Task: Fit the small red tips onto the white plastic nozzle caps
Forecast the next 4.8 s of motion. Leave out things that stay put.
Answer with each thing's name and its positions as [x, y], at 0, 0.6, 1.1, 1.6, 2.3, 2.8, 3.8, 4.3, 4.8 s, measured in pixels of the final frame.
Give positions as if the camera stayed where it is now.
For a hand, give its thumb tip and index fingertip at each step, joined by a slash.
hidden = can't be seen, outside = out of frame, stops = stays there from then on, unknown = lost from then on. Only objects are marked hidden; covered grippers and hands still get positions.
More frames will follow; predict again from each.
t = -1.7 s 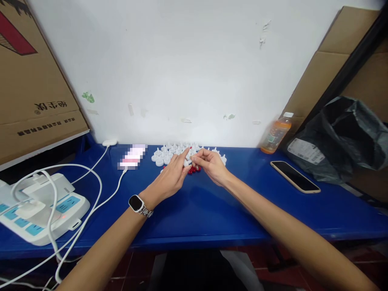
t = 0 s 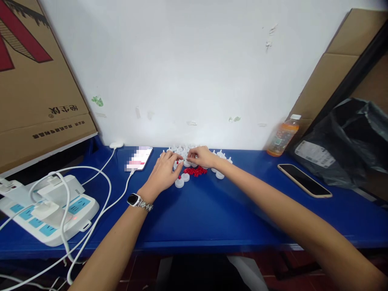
white plastic nozzle cap: [187, 162] [185, 161] [192, 168] [196, 167] [198, 167] [185, 162] hidden hidden hidden
left hand: [183, 163]/[183, 161] [191, 165]/[190, 156] [197, 171]/[197, 167] [199, 172]/[199, 167] [201, 172]/[201, 152] [179, 160]/[180, 159] [197, 170]/[197, 163] [201, 175]/[202, 169] [202, 173]/[203, 162]
right hand: [188, 160]/[188, 160] [188, 154]/[187, 157] [205, 173]/[207, 172] [204, 163]/[204, 163] [201, 162]/[206, 164] [187, 159]/[186, 160] [200, 158]/[200, 163] [208, 169]/[208, 170] [206, 165]/[208, 165]

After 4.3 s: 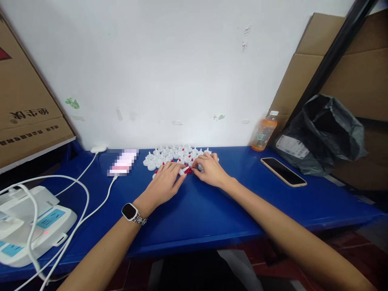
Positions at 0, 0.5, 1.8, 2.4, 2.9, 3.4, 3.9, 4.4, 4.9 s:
white plastic nozzle cap: [182, 171] [183, 168] [199, 160] hidden hidden hidden hidden hidden hidden
white plastic nozzle cap: hidden hidden hidden [180, 165] [180, 165] [187, 162] [185, 162] [194, 174] [198, 171]
left hand: [186, 175]/[187, 169] [186, 173]/[188, 162] [187, 160]/[188, 161] [189, 168]/[188, 160] [185, 169]/[185, 162] [189, 169]/[188, 151] [189, 170]/[187, 148] [182, 163]/[179, 147] [186, 165]/[185, 154]
right hand: [194, 168]/[193, 169] [189, 165]/[192, 165] [198, 154]/[197, 154] [187, 157]/[188, 161] [190, 170]/[192, 171] [189, 156]/[193, 161] [187, 157]/[190, 163] [194, 171]/[196, 170] [195, 148]/[194, 150]

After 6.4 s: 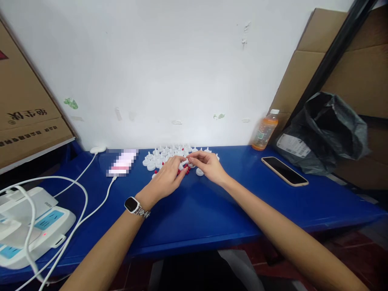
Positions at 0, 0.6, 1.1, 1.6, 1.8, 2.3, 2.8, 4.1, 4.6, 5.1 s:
white plastic nozzle cap: [183, 165] [183, 161] [191, 177] stops
white plastic nozzle cap: hidden hidden hidden hidden [180, 153] [175, 162] [178, 165] [182, 162] [183, 160] hidden
left hand: [188, 169]/[187, 162] [189, 167]/[188, 150] [174, 159]/[175, 160] [175, 162]/[177, 163] [175, 162]/[176, 159] [178, 165]/[178, 158] [182, 168]/[182, 163] [186, 167]/[184, 153] [173, 172]/[171, 176] [168, 173]/[168, 176]
right hand: [189, 159]/[188, 158] [188, 155]/[188, 161] [193, 173]/[192, 175] [180, 154]/[183, 155] [181, 147]/[182, 150] [186, 165]/[187, 165] [190, 169]/[190, 169] [180, 153]/[188, 157] [177, 152]/[178, 152] [180, 155]/[180, 155]

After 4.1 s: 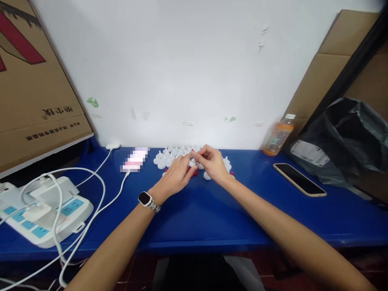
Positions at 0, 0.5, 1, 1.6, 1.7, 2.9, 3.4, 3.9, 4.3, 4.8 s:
white plastic nozzle cap: hidden hidden hidden hidden hidden hidden hidden hidden [192, 155] [183, 164]
left hand: [196, 167]/[195, 154] [183, 172]/[181, 175] [178, 172]/[177, 175] [180, 169]/[179, 172] [181, 164]/[179, 167] [180, 169]/[178, 173] [180, 169]/[179, 172] [182, 165]/[180, 168] [188, 163]/[187, 155] [188, 166]/[188, 161]
right hand: [192, 153]/[199, 157] [187, 152]/[188, 152] [190, 155]/[190, 155] [190, 150]/[190, 151] [191, 151]/[191, 151] [192, 151]/[191, 152] [191, 152]/[190, 154] [199, 148]/[199, 148] [195, 150]/[195, 152] [194, 178]/[193, 175]

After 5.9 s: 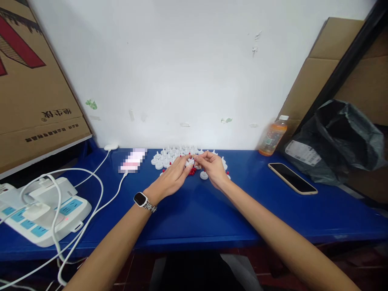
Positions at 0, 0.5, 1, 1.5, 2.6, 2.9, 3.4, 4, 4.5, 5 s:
white plastic nozzle cap: hidden hidden hidden [193, 150] [184, 164] [185, 163] [189, 163] [191, 162] [191, 163] [195, 154]
left hand: [192, 167]/[194, 157] [194, 165]/[191, 147] [188, 165]/[190, 164] [186, 165]/[188, 163] [187, 167]/[187, 161] [189, 167]/[189, 163] [192, 169]/[194, 163] [193, 170]/[194, 155] [195, 170]/[196, 155] [192, 167]/[188, 145]
right hand: [194, 156]/[199, 161] [196, 150]/[202, 155] [196, 155]/[197, 155] [194, 147]/[193, 148] [194, 171]/[195, 172] [193, 161]/[194, 160] [192, 158]/[198, 161] [195, 157]/[197, 160] [192, 160]/[198, 163] [193, 150]/[200, 154]

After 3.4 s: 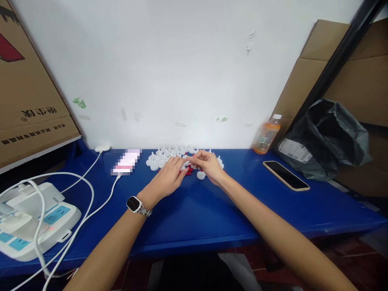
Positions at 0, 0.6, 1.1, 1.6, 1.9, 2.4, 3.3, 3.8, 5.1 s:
white plastic nozzle cap: [186, 163] [188, 163] [188, 163] [192, 154] hidden hidden hidden hidden hidden
white plastic nozzle cap: hidden hidden hidden hidden hidden [184, 151] [180, 164] [181, 163] [186, 163]
left hand: [189, 169]/[191, 164] [190, 170]/[191, 155] [192, 171]/[193, 156] [189, 167]/[184, 145] [182, 165]/[183, 161] [181, 166]/[181, 164] [183, 167]/[183, 163] [185, 167]/[184, 165] [190, 169]/[187, 151]
right hand: [189, 158]/[195, 161] [191, 157]/[194, 160] [189, 161]/[195, 163] [190, 150]/[197, 154] [194, 148]/[193, 148] [184, 147]/[185, 146] [189, 167]/[189, 169] [190, 173]/[192, 174] [188, 157]/[193, 161]

